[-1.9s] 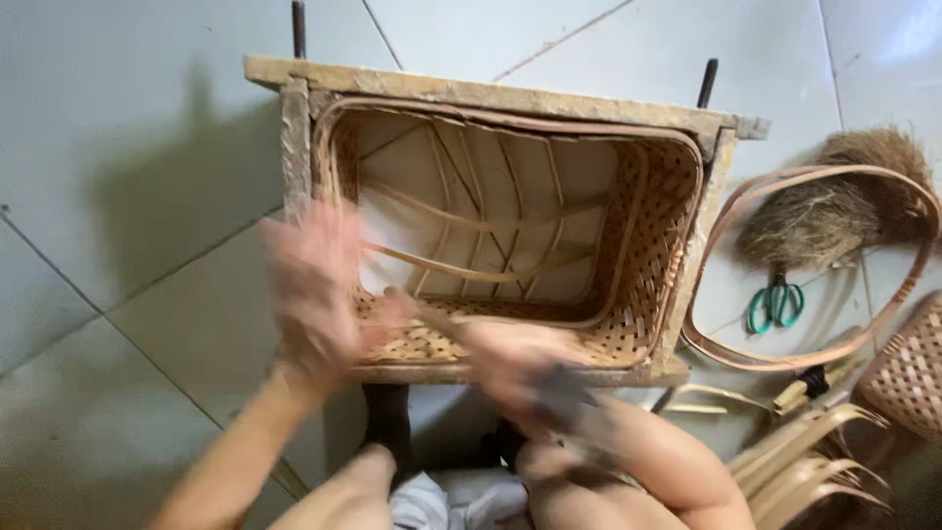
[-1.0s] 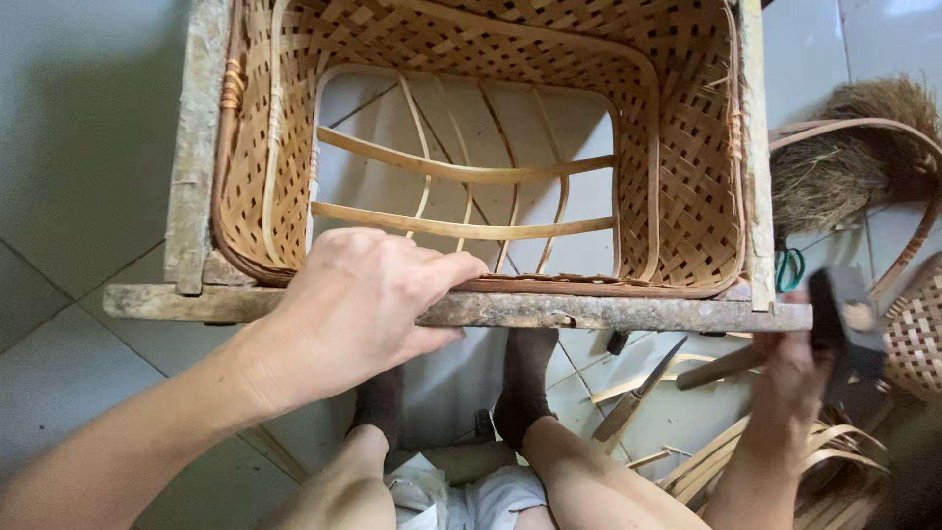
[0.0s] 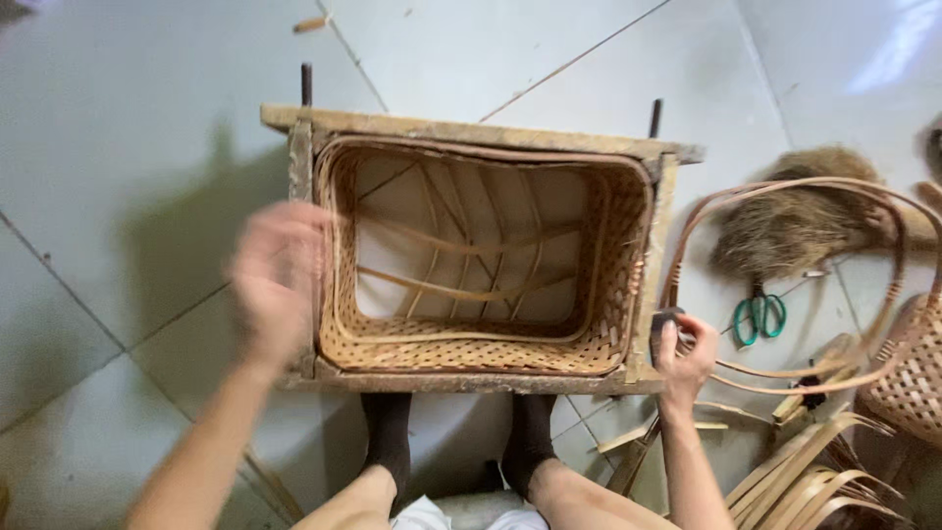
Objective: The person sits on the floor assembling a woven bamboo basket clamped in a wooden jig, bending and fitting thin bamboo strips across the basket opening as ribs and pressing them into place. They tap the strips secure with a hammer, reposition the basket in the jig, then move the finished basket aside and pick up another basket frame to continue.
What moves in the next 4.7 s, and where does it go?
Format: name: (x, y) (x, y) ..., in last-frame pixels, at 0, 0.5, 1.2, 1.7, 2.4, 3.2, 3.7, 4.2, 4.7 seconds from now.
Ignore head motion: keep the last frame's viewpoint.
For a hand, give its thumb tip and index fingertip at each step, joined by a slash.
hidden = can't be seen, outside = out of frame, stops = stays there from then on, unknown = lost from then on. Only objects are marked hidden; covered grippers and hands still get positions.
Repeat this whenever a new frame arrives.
wooden jig holding a woven basket with pale ribs: (478, 250) (461, 269) (409, 234) (421, 234) (440, 207) (130, 185) (79, 171) outside (42, 159)
hammer with a wooden handle: (667, 339) (677, 390) (682, 403) (671, 320) (653, 337) (644, 330) stops
left hand: (329, 263)/(321, 236) (300, 253)/(292, 219) (220, 280)/(199, 265) (227, 246)/(225, 224) (319, 300)/(289, 261) (205, 287)/(104, 245) (355, 251)/(340, 251) (123, 280)/(129, 259) (262, 291)/(280, 278)
right hand: (666, 321)/(677, 314) (623, 272)/(630, 243) (602, 250)/(604, 222) (590, 242)/(586, 211) (621, 304)/(612, 298) (396, 288)/(379, 232) (596, 265)/(587, 247) (875, 255)/(890, 217) (705, 422)/(716, 387)

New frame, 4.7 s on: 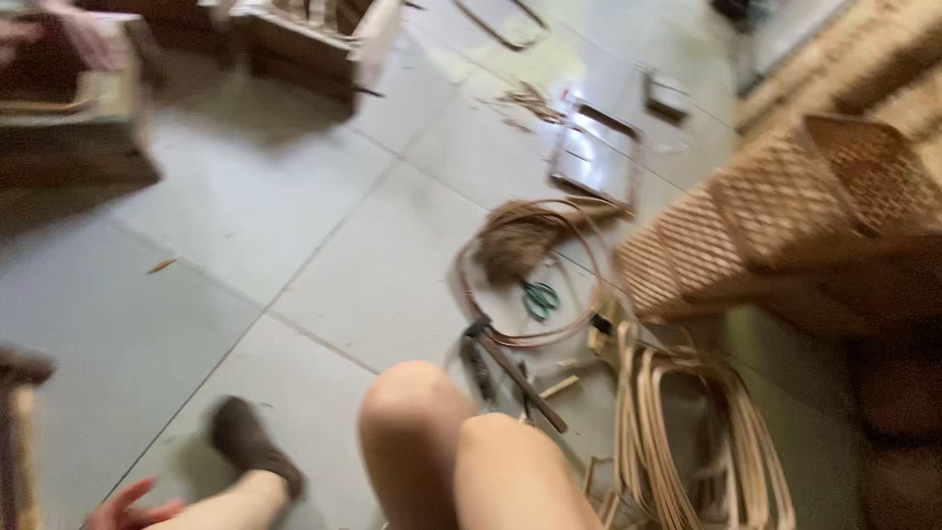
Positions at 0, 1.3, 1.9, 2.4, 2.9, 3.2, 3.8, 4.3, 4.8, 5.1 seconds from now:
hammer with a wooden handle: (508, 368) (496, 359) (504, 244) (379, 82) (355, 78) (385, 150) (468, 271) (603, 245) hidden hidden
dark wooden jig holding a woven basket: (316, 44) (316, 44) (316, 44) (316, 44) (317, 28) (328, 70) (357, 206) (357, 200) (348, 273) (359, 326)
bundle of curved bamboo strips: (324, 12) (324, 12) (324, 12) (324, 12) (324, 9) (338, 60) (360, 194) (362, 187) (347, 262) (360, 312)
left hand: (168, 445)/(181, 439) (239, 445)/(238, 441) (223, 410)/(218, 404) unknown
right hand: (515, 358)/(511, 338) (521, 400)/(525, 386) (520, 293)/(522, 291) (376, 111)/(381, 126) (345, 107)/(349, 122) (380, 191)/(382, 206) (474, 244)/(442, 249) (586, 280)/(594, 262) (438, 213)/(390, 236) (567, 266)/(524, 236)

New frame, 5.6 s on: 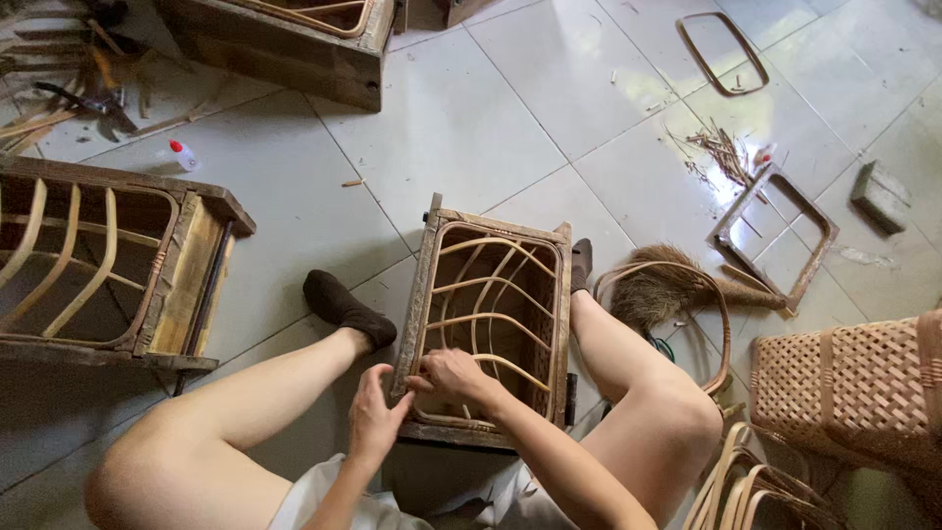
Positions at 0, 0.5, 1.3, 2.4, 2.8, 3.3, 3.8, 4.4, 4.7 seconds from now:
bundle of curved bamboo strips: (493, 317) (487, 306) (495, 278) (500, 242) (522, 319) (517, 310) (528, 317) (544, 334) (554, 321)
left hand: (413, 397)/(394, 371) (422, 407)/(395, 369) (428, 331)/(403, 304) (428, 322)/(403, 294) (427, 330)/(405, 304) (421, 338)/(399, 311) (423, 332)/(402, 304) (422, 332)/(400, 304) (425, 343)/(401, 314)
right hand: (407, 384)/(422, 373) (417, 387)/(435, 387) (427, 289)/(444, 285) (443, 245)/(444, 229) (516, 270)/(509, 262) (514, 252)/(506, 250) (520, 256)/(519, 267) (522, 266)/(521, 243) (522, 257)/(528, 256)

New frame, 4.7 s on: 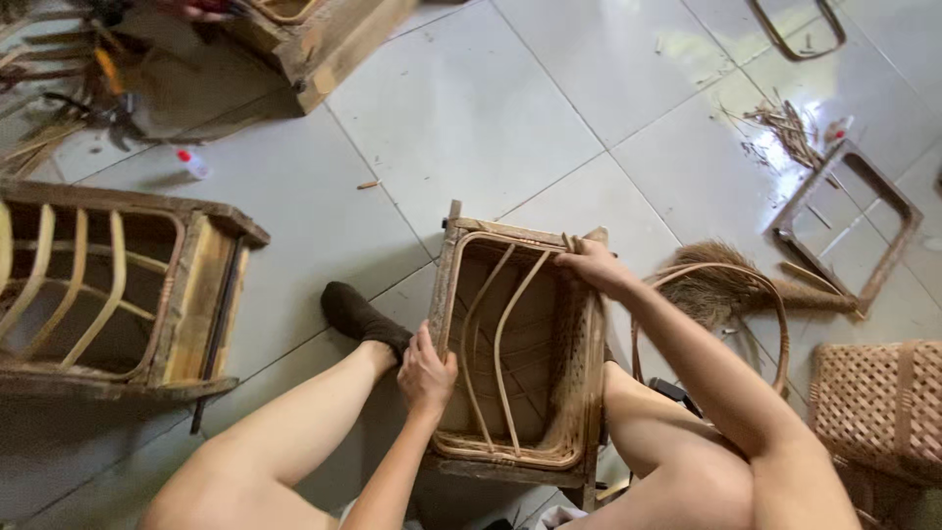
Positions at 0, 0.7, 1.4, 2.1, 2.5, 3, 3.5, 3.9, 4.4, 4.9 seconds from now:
bundle of curved bamboo strips: (589, 339) (529, 335) (503, 326) (516, 325) (530, 318) (501, 332) (397, 295) (403, 276) (469, 237) (359, 152)
left hand: (448, 353)/(422, 322) (452, 336)/(421, 317) (450, 325)/(423, 309) (454, 324)/(422, 309) (453, 327)/(420, 311) (544, 356)/(536, 335) (421, 284)/(413, 266) (408, 275)/(424, 256) (467, 325)/(435, 290) (476, 320)/(445, 286)
right hand: (554, 259)/(560, 255) (507, 265)/(505, 271) (486, 253)/(497, 265) (483, 255)/(490, 263) (498, 267)/(496, 266) (460, 269)/(458, 250) (452, 356)/(446, 266) (459, 305)/(449, 265) (493, 280)/(488, 261) (336, 173)/(355, 161)

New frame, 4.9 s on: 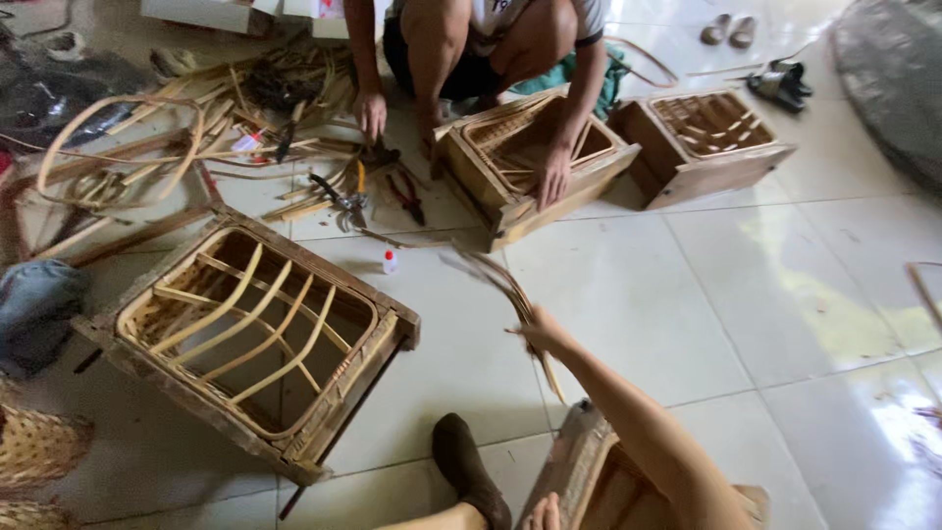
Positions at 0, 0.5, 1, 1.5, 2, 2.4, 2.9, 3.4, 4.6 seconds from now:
bundle of curved bamboo strips: (515, 306) (424, 257) stops
left hand: outside/(552, 474) outside/(553, 486) (559, 529)/(541, 484) outside/(529, 496) outside/(532, 495) (559, 524)/(535, 493) (553, 504)/(536, 491) (555, 501)/(535, 489) (544, 513)/(525, 501)
right hand: (500, 325)/(520, 321) (596, 386)/(600, 359) (621, 515)/(624, 525) (597, 529)/outside outside/(567, 529) outside outside outside outside

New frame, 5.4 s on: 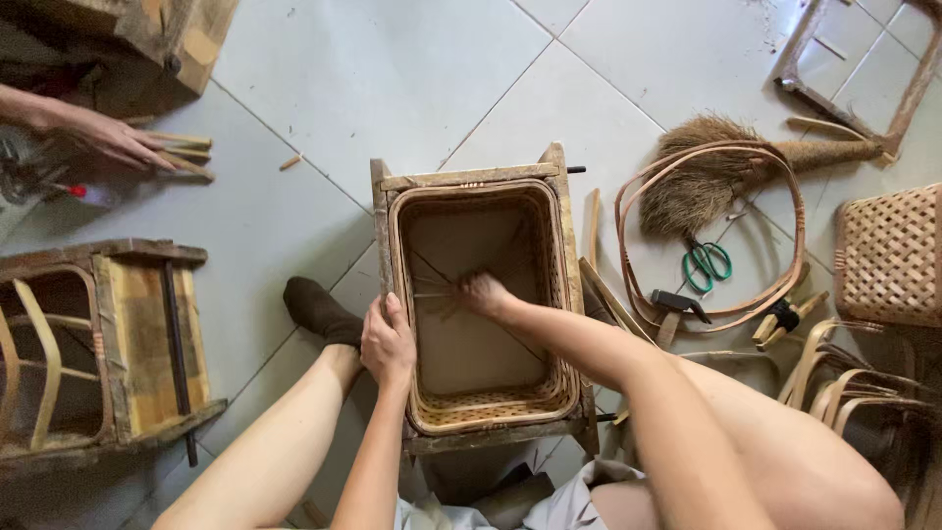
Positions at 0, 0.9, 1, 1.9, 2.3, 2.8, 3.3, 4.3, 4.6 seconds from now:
dark wooden jig holding a woven basket: (481, 306) (481, 306) (481, 306) (481, 306) (481, 306) (481, 306) (481, 306) (396, 342) (434, 352)
bunch of short bamboo strips: (453, 294) (626, 237) (661, 264) (665, 287) stops
thin bent bamboo hoop strip: (478, 397) (478, 397) (478, 397) (478, 397) (487, 402) (488, 398) (513, 378) (733, 266) (733, 266)
small dark metal hand tool: hidden hidden hidden hidden hidden hidden hidden (590, 335) (595, 317)
left hand: (391, 298)/(379, 296) (598, 417)/(546, 398) (598, 421)/(545, 406) (511, 339)/(498, 323) (473, 330)/(427, 311) (464, 331)/(418, 316) (372, 294)/(375, 274) (452, 481)/(456, 427) (358, 389)/(360, 342)
right hand: (454, 296)/(445, 278) (631, 250)/(632, 244) (633, 258)/(648, 236) (527, 344)/(534, 325) (557, 403)/(559, 385) (559, 401)/(549, 392) (593, 454)/(592, 434) (581, 351)/(596, 317) (589, 322)/(597, 292)

